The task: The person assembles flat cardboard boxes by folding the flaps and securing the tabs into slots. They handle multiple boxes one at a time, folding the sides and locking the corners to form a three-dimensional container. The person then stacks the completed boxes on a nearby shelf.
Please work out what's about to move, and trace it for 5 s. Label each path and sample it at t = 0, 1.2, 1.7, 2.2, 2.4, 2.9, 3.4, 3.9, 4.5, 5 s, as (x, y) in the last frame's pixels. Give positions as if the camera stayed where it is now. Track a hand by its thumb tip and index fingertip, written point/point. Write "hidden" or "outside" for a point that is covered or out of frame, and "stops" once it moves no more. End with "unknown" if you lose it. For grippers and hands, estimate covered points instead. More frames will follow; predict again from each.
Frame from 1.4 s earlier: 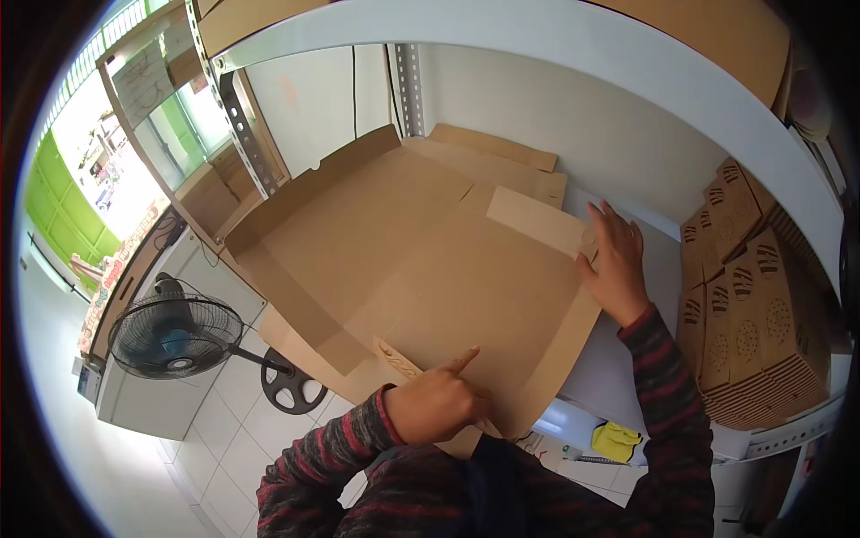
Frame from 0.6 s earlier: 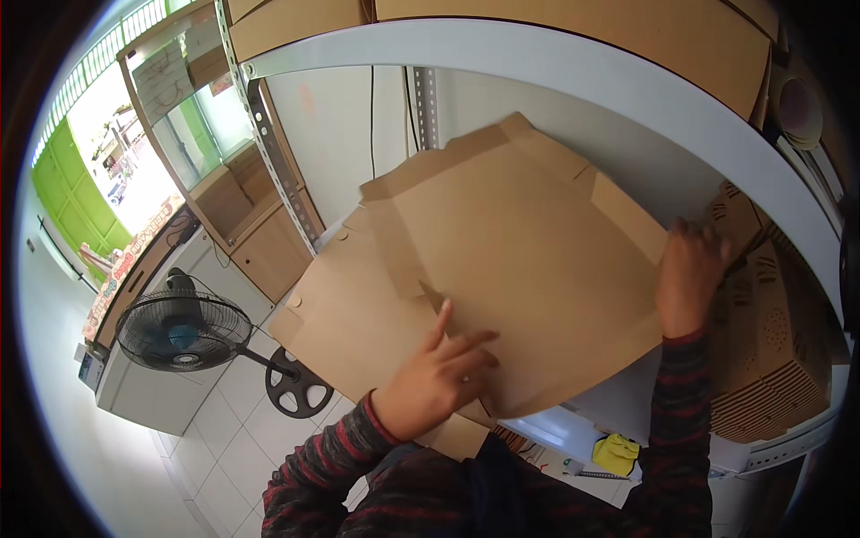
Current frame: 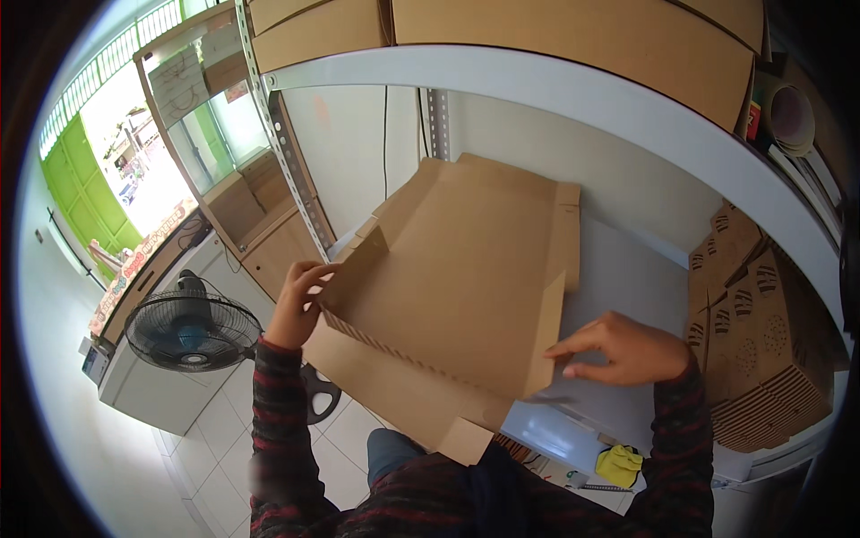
left hand: (322, 299)/(336, 269) (429, 364)/(434, 354) (436, 381)/(431, 363) (410, 415)/(400, 410) (408, 402)/(394, 403) (402, 386)/(386, 389) (436, 393)/(441, 390) (439, 385)/(444, 380) stops
right hand: (572, 370)/(551, 353) (472, 367)/(486, 344) (462, 399)/(460, 379) (460, 411)/(453, 395) (464, 399)/(452, 386) (468, 397)/(459, 387) (471, 402)/(470, 399) (469, 412)/(485, 410) stops

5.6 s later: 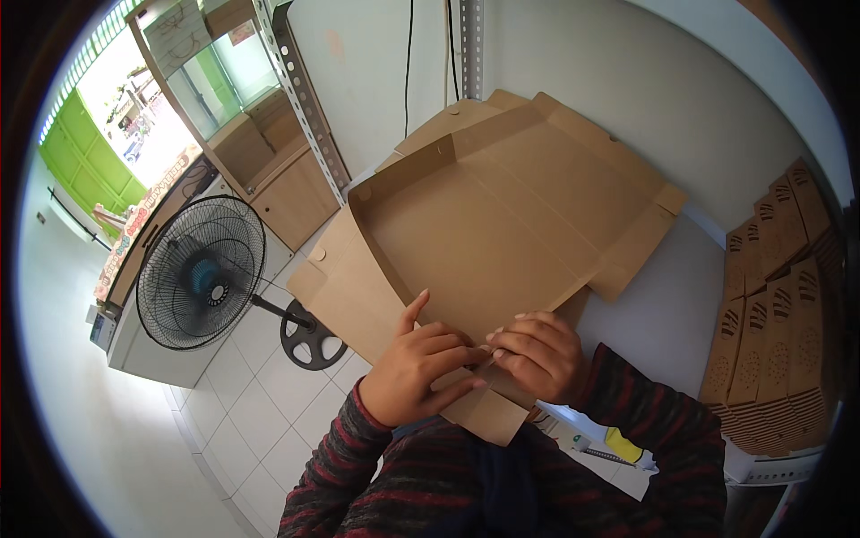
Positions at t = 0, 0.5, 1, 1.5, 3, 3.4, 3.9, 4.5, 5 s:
brown donut-print cardboard box: (505, 223) (506, 220) (508, 219) (511, 217) (509, 209) (507, 212) (517, 195) stops
left hand: (477, 379)/(480, 362) (469, 367)/(470, 361) (464, 369)/(445, 342) (475, 362)/(474, 350) (489, 330)/(510, 310) (498, 334)/(522, 312) (509, 320)/(511, 304) (498, 307)/(500, 300) (497, 307)/(490, 305)
right hand: (501, 360)/(505, 354) (491, 361)/(494, 351) (491, 352)/(495, 335) (486, 354)/(491, 346) (568, 270)/(576, 268) (560, 281)/(561, 276) (540, 323)/(541, 319) stops

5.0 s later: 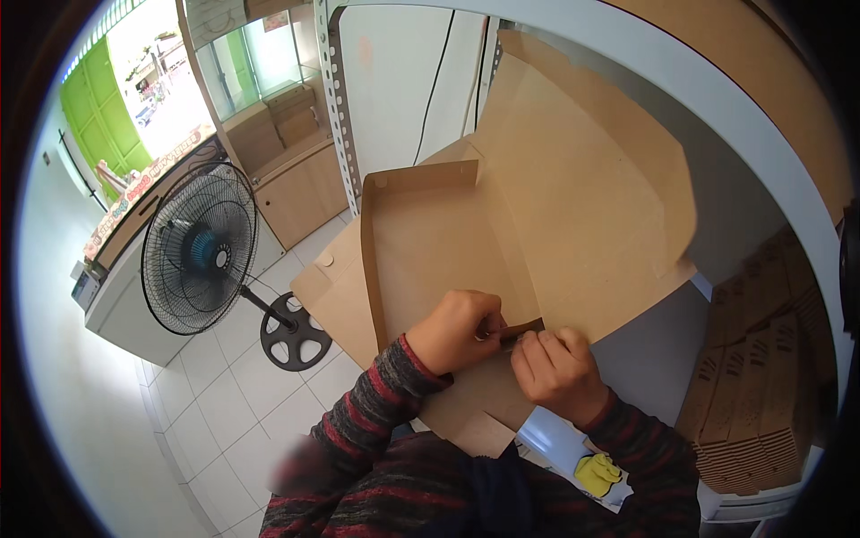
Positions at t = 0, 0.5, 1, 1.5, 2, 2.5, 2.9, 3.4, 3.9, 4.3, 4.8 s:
brown donut-print cardboard box: (527, 229) (526, 236) (529, 234) (527, 236) (521, 231) (528, 234) (512, 237) (440, 248) (457, 256) (490, 224) (553, 196)
left hand: (493, 332)/(488, 329) (500, 334)/(506, 328) (496, 347)/(509, 339) (499, 350)/(504, 342) (505, 345)/(507, 334) (509, 334)/(498, 329) (506, 340)/(494, 336) (529, 349)/(534, 323) (458, 432)/(480, 381) (434, 386)/(431, 323) (420, 230)/(401, 210)
right hand: (527, 352)/(530, 348) (522, 359)/(528, 364) (523, 364)/(525, 360) (537, 340)/(541, 338) (528, 348)/(528, 346) (592, 323)/(614, 282) (535, 359)/(546, 294) (546, 365)/(567, 262) (655, 240)/(631, 224) (715, 269)/(677, 225) (658, 322)/(636, 271)

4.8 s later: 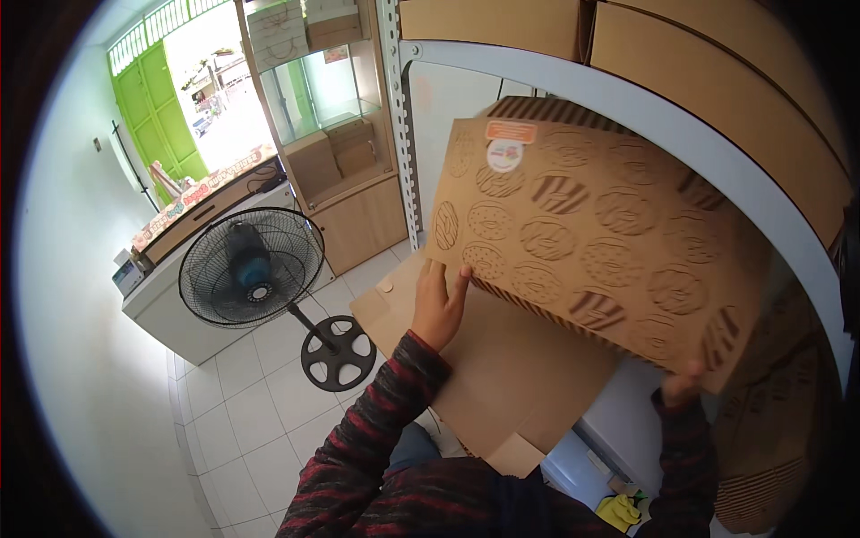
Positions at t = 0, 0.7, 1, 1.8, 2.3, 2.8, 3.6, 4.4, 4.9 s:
brown donut-print cardboard box: (591, 242) (580, 288) (584, 279) (516, 291) (502, 280) (507, 278) (526, 279) (616, 273) (523, 280)
left hand: (474, 268)/(457, 249) (503, 316)/(475, 266) (525, 336)/(512, 283) (543, 406)/(523, 362) (475, 333)/(486, 337) (454, 310)/(478, 303) (429, 288)/(458, 274) (560, 290)/(541, 256) (512, 314)/(519, 282)
right hand: (681, 357)/(664, 311) (568, 413)/(586, 342) (548, 402)/(548, 365) (533, 404)/(514, 366) (556, 389)/(545, 382) (555, 385)/(546, 381) (561, 364)/(557, 334) (614, 283)/(581, 247) (526, 341)/(516, 283)

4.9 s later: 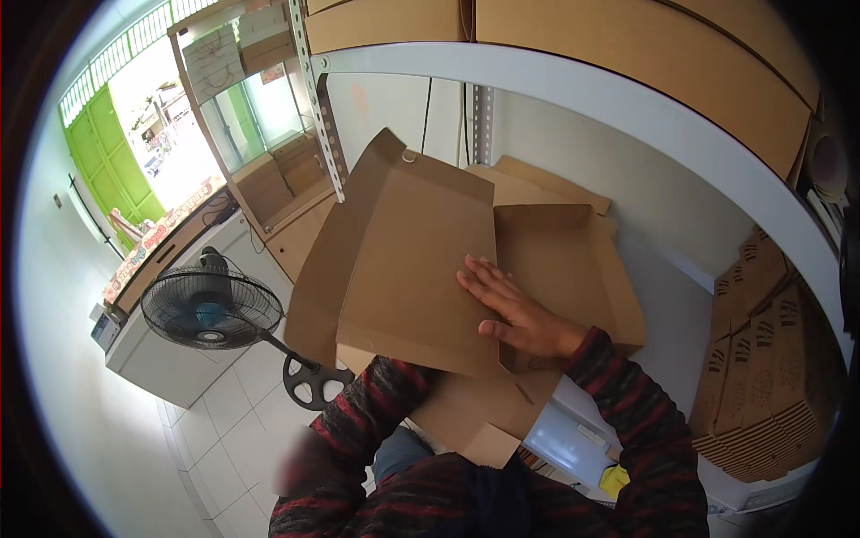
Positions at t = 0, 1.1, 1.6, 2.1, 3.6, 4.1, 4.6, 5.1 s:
left hand: (466, 305)/(470, 272) (507, 383)/(513, 370) (488, 332)/(480, 331) (494, 336)/(492, 328) (501, 332)/(500, 335) stops
right hand: (479, 330)/(463, 273) (563, 363)/(549, 349) (553, 343)/(548, 336) (539, 347)/(539, 346) (517, 365)/(515, 365) stops

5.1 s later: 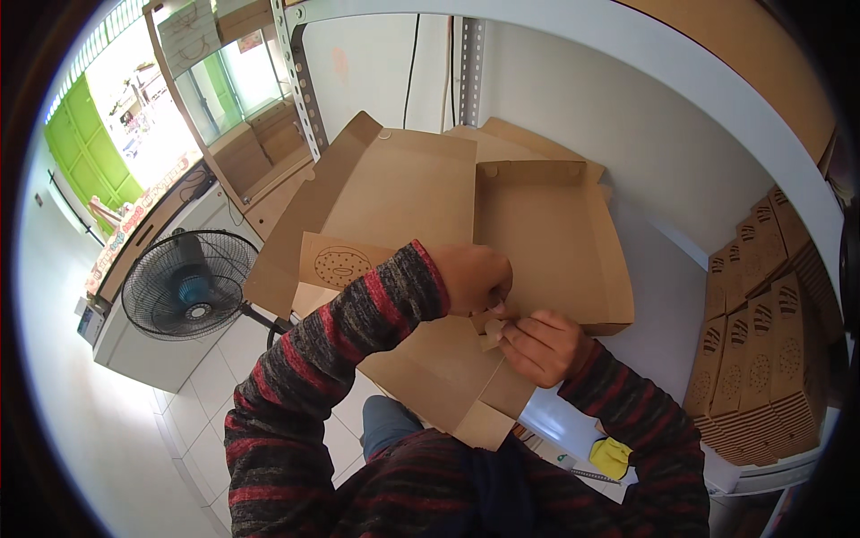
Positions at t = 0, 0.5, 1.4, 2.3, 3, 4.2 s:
brown donut-print cardboard box: (464, 225) (464, 227) (466, 229) (467, 225) (517, 223) (517, 224)
left hand: (492, 297)/(488, 305) (492, 304)/(486, 310) (493, 315)/(482, 310) (488, 314)/(487, 304) (395, 372)/(401, 324) (423, 327)/(418, 329)
right hand: (513, 345)/(507, 338) (510, 338)/(507, 334) (506, 323)/(520, 312) (514, 324)/(513, 319) (608, 257)/(610, 256) (507, 345)/(499, 333)

